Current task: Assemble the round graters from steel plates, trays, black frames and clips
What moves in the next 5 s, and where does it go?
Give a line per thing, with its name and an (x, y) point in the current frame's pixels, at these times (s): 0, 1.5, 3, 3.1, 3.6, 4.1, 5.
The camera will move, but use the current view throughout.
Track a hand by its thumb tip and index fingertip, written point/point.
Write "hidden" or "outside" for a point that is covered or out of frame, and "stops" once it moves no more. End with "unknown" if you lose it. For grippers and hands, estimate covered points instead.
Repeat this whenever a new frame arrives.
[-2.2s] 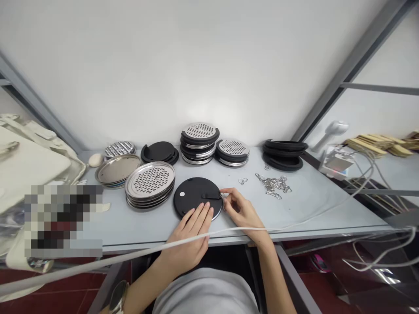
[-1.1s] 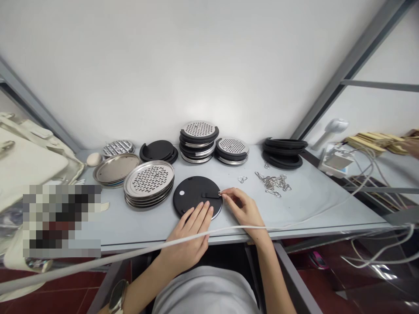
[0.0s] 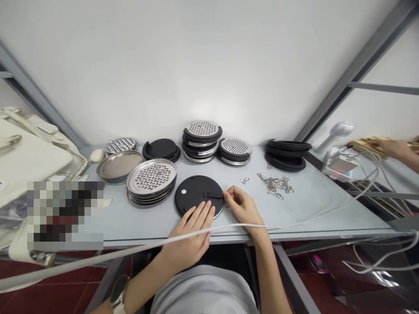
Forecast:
small metal clip: (224, 193) (223, 194) (224, 195) (225, 194) (225, 194) (225, 193) (246, 181)
right hand: (225, 192)/(228, 200) (223, 192)/(232, 205) (224, 193)/(232, 205) (224, 192)/(232, 205) (223, 194)/(232, 206) (224, 193)/(231, 204) (247, 180)/(249, 187)

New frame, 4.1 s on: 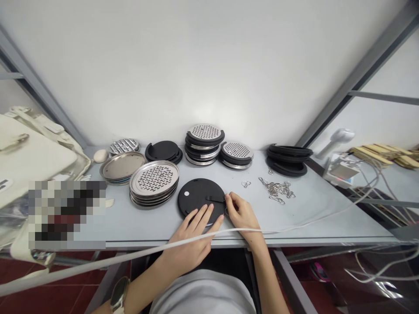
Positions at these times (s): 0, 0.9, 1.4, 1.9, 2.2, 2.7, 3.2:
round grater with black frame: (202, 199) (200, 198) (198, 200) (199, 201) (227, 184) (261, 136) (240, 143)
small metal clip: (227, 196) (248, 185) hidden hidden hidden hidden hidden
left hand: (211, 238)/(223, 218) (211, 237)/(222, 215) (211, 237)/(221, 216) (210, 240)/(223, 220) (206, 243)/(221, 222) (210, 244)/(218, 224) (211, 244)/(218, 225)
right hand: (226, 196)/(233, 208) (249, 184)/(251, 191) (212, 183)/(214, 183) (210, 187)/(219, 193) (232, 166)/(231, 168) (277, 139)/(272, 143) (249, 150)/(248, 146)

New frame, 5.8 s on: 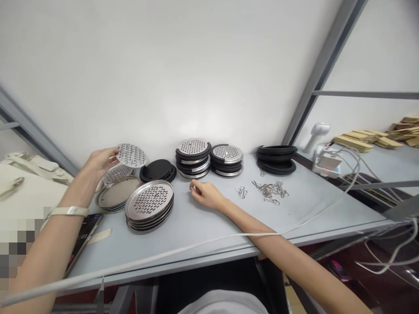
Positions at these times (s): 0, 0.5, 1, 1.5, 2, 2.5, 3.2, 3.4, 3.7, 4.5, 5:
small perforated steel plate: (131, 155) (175, 176) (180, 182) (183, 180) (185, 179) (210, 149) (211, 152) (213, 178) (221, 205) (217, 209) (214, 208)
round steel tray: (118, 192) (118, 192) (118, 192) (118, 190) (118, 187) (157, 185) (214, 212) (217, 216) (212, 212) stops
left hand: (124, 144)/(124, 145) (176, 157)/(177, 153) (154, 160)/(154, 163) unknown
right hand: (194, 192)/(191, 191) (195, 183)/(193, 184) (199, 177)/(202, 183) (200, 176)/(203, 181) (201, 174)/(204, 180) (226, 153)/(231, 160) (228, 154)/(233, 160) (226, 168)/(232, 174) (236, 193)/(243, 205) (230, 198)/(231, 200) (229, 201)/(227, 200)

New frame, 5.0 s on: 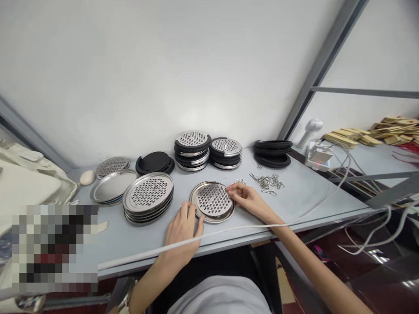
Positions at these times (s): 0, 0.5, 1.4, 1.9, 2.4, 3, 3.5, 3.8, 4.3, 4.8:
right hand: (229, 192)/(227, 192) (227, 196)/(226, 190) (224, 205)/(222, 189) (227, 213)/(221, 215) (227, 218)/(217, 213) (228, 209)/(222, 211) (226, 211)/(221, 213) (226, 210)/(222, 213) (216, 214)/(214, 178) (215, 215)/(212, 176)

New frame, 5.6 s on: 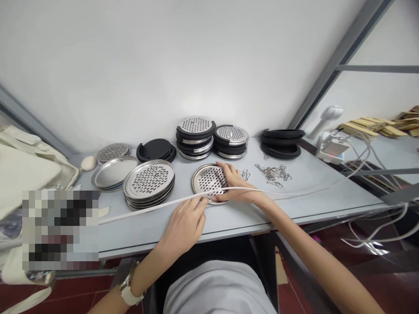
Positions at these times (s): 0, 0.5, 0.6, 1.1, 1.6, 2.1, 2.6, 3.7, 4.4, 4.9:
left hand: (201, 212)/(210, 201) (201, 212)/(211, 200) (200, 212)/(210, 201) (201, 209)/(208, 203) (202, 209)/(208, 205) (202, 210)/(207, 206) (202, 212)/(209, 214) (206, 211)/(212, 214) (203, 213)/(212, 216) (202, 215)/(210, 217)
right hand: (214, 200)/(216, 162) (217, 186)/(213, 168) (221, 180)/(215, 174) (222, 188)/(211, 184) (222, 191)/(211, 186) (230, 182)/(219, 175) (228, 185)/(215, 177) (223, 190)/(215, 188) (226, 191)/(214, 189) (230, 187)/(215, 184)

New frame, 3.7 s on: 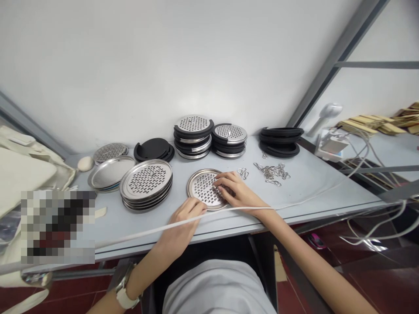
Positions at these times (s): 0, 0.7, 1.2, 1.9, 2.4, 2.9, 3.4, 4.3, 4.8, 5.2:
round steel tray: (209, 189) (209, 189) (209, 190) (210, 198) stops
rimmed perforated steel lid: (146, 180) (146, 180) (146, 180) (146, 177) (140, 170) (219, 171) (213, 184) (209, 187) stops
left hand: (204, 211)/(209, 213) (200, 213)/(209, 215) (200, 215)/(208, 217) (161, 193)/(159, 193) (149, 189)/(148, 188) (194, 166)/(195, 172) (190, 191)/(188, 188) (187, 198)/(190, 194) (191, 197)/(190, 195) (192, 198)/(193, 192)
right hand: (220, 189)/(213, 188) (224, 190)/(212, 189) (228, 186)/(213, 184) (230, 181)/(221, 178) (230, 181)/(223, 179) (240, 172)/(235, 162) (226, 176)/(224, 169) (225, 179)/(222, 172) (222, 182)/(222, 175) (224, 179)/(220, 176)

